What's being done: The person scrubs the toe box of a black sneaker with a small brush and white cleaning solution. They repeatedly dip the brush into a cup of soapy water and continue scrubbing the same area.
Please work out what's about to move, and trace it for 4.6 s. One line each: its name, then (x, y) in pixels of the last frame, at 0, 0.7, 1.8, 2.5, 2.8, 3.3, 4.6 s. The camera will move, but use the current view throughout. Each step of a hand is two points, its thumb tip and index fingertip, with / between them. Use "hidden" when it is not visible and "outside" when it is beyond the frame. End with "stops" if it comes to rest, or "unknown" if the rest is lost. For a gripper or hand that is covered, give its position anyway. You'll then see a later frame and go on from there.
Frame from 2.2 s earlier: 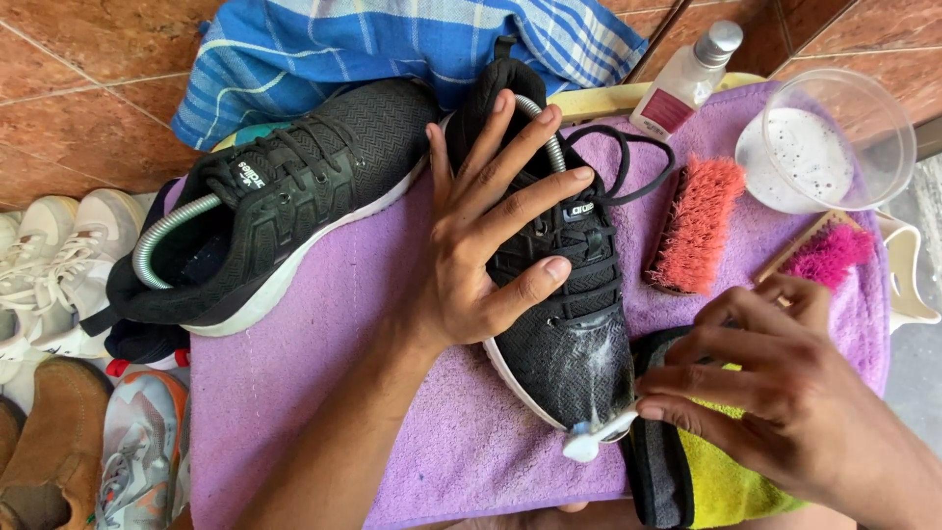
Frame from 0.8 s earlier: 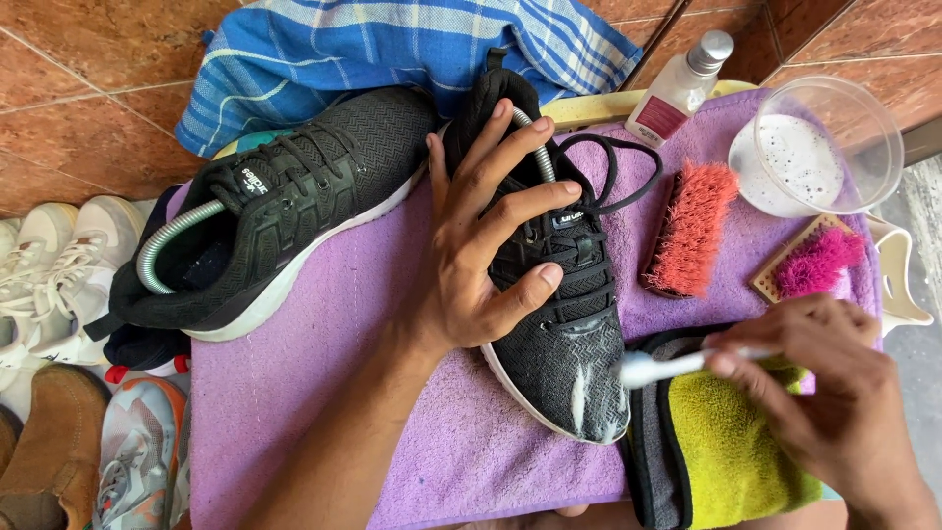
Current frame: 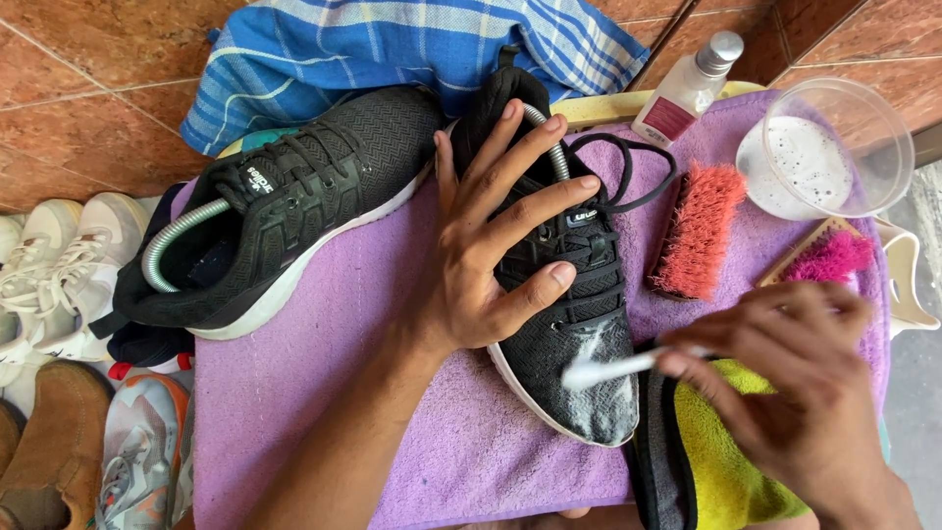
white toothbrush: (670, 356) (640, 407) (641, 365) (678, 357) (679, 401) (708, 354) (674, 396)
left hand: (569, 269)/(595, 188) (573, 267)/(599, 179) (572, 269)/(598, 185) (573, 268)/(598, 185) (573, 268)/(599, 184) (567, 272)/(591, 196) (527, 254)/(531, 219)
right hand: (659, 371)/(665, 355) (644, 414)/(640, 402) (628, 369)/(648, 359) (674, 370)/(683, 351) (680, 425)/(675, 395) (709, 359)/(704, 354) (675, 409)/(668, 400)

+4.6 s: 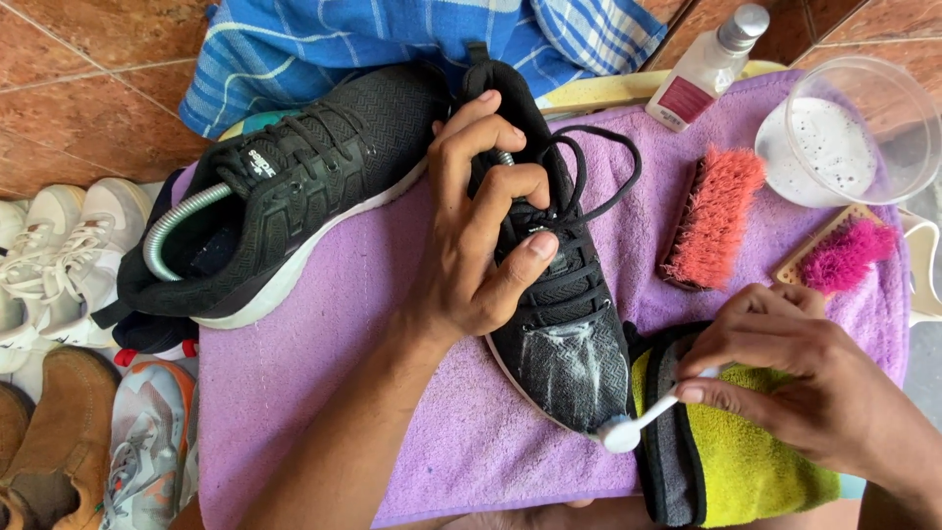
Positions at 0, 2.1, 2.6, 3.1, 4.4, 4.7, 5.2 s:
white toothbrush: (686, 389) (890, 146) (898, 160) (876, 233) (635, 391) (685, 344) (704, 327)
right hand: (687, 402)/(679, 393) (916, 140)/(916, 144) (937, 171)/(910, 164) (853, 295)/(851, 286) (643, 404)/(645, 385) (680, 380)/(681, 359) (698, 369)/(690, 339)

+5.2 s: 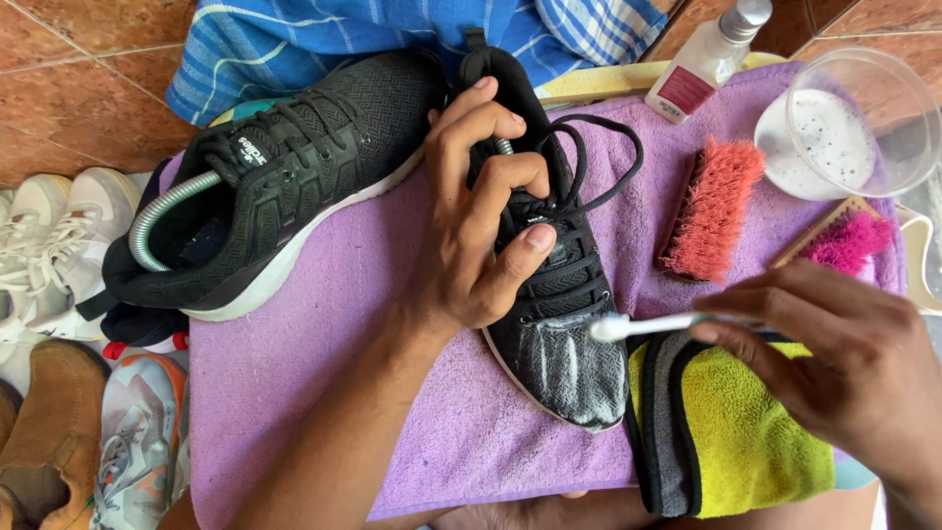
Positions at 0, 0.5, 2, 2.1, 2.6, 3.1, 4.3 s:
white toothbrush: (701, 319) (690, 344) (678, 345) (686, 410) (686, 373) (685, 335) (661, 391)
right hand: (695, 361)/(687, 331) (694, 364)/(686, 342) (677, 379)/(673, 348) (691, 409)/(686, 389) (698, 384)/(689, 363) (694, 366)/(676, 352) (669, 411)/(657, 388)

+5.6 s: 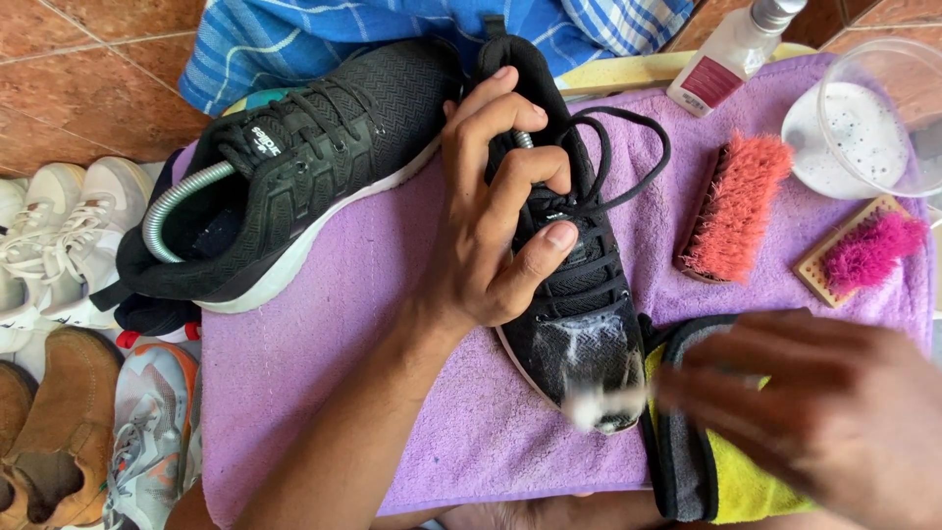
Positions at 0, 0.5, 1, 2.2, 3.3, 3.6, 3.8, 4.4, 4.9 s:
white toothbrush: (662, 395) (689, 368) (710, 356) (698, 379) (704, 354) (671, 347) (679, 357) (702, 330) (687, 324)
left hand: (559, 231)/(563, 188) (559, 232)/(563, 188) (559, 232)/(564, 188) (558, 232)/(564, 189) (560, 230)/(569, 188) (572, 229)/(612, 168) (577, 224)/(621, 163) (601, 224)/(625, 164) (586, 226)/(636, 155)
right hand: (668, 415)/(658, 389) (703, 401)/(687, 371) (719, 376)/(710, 352) (717, 380)/(689, 360) (682, 373)/(691, 347) (650, 361)/(676, 337) (630, 379)/(662, 362) (627, 362)/(666, 351) (617, 357)/(639, 338)

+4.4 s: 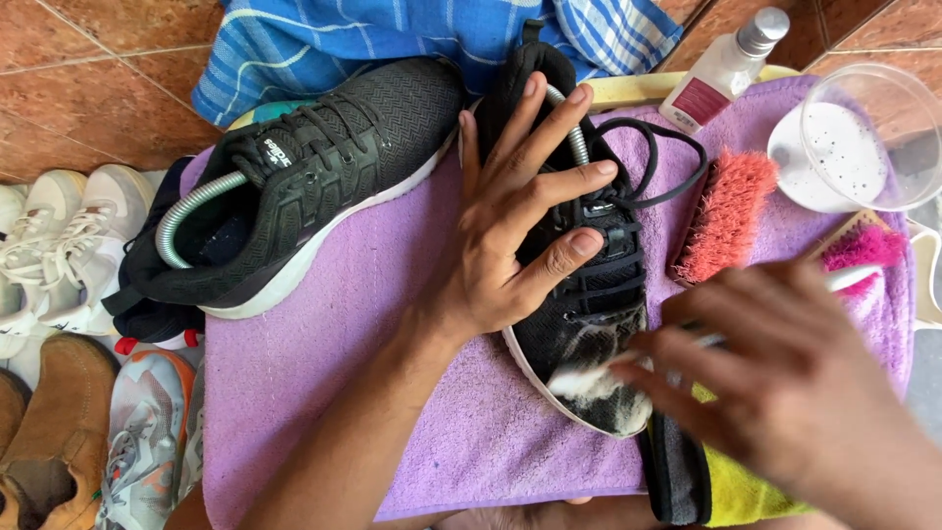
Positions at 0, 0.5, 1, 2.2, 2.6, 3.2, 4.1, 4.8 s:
white toothbrush: (692, 339) (677, 332) (713, 337) (700, 391) (716, 387) (734, 333) (743, 312) (725, 347)
right hand: (621, 369)/(658, 358) (611, 364)/(632, 346) (655, 367)/(683, 350) (671, 408)/(679, 380) (662, 424)/(680, 397) (665, 375)/(692, 353) (705, 345)/(712, 326) (699, 369)/(693, 359)

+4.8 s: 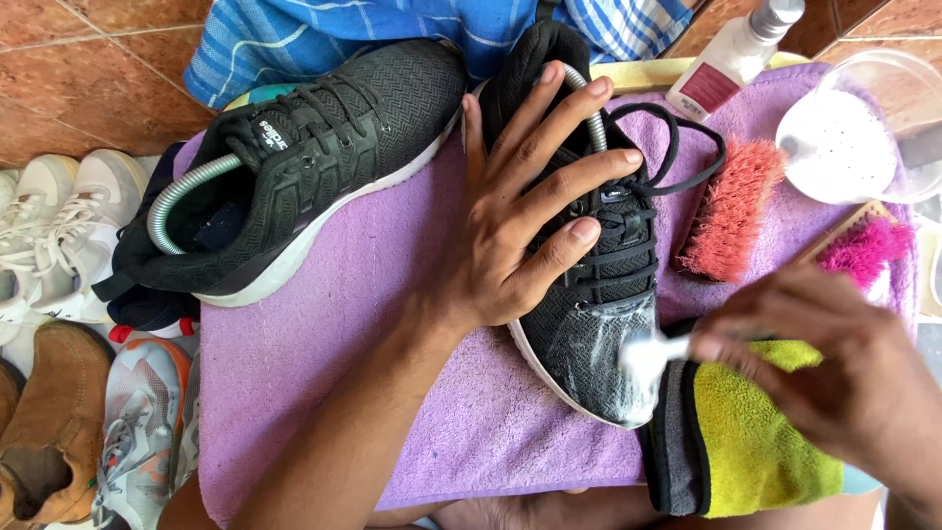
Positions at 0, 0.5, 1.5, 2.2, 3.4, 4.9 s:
white toothbrush: (729, 339) (730, 333) (709, 320) (693, 385) (677, 337) (668, 337)
left hand: (591, 223)/(638, 162) (592, 225)/(638, 161) (601, 225)/(633, 143) stops
right hand: (702, 360)/(696, 350) (696, 355)/(700, 332) (667, 330)/(689, 316) (662, 388)/(665, 371) (650, 343)/(662, 326) (635, 336)/(668, 340)

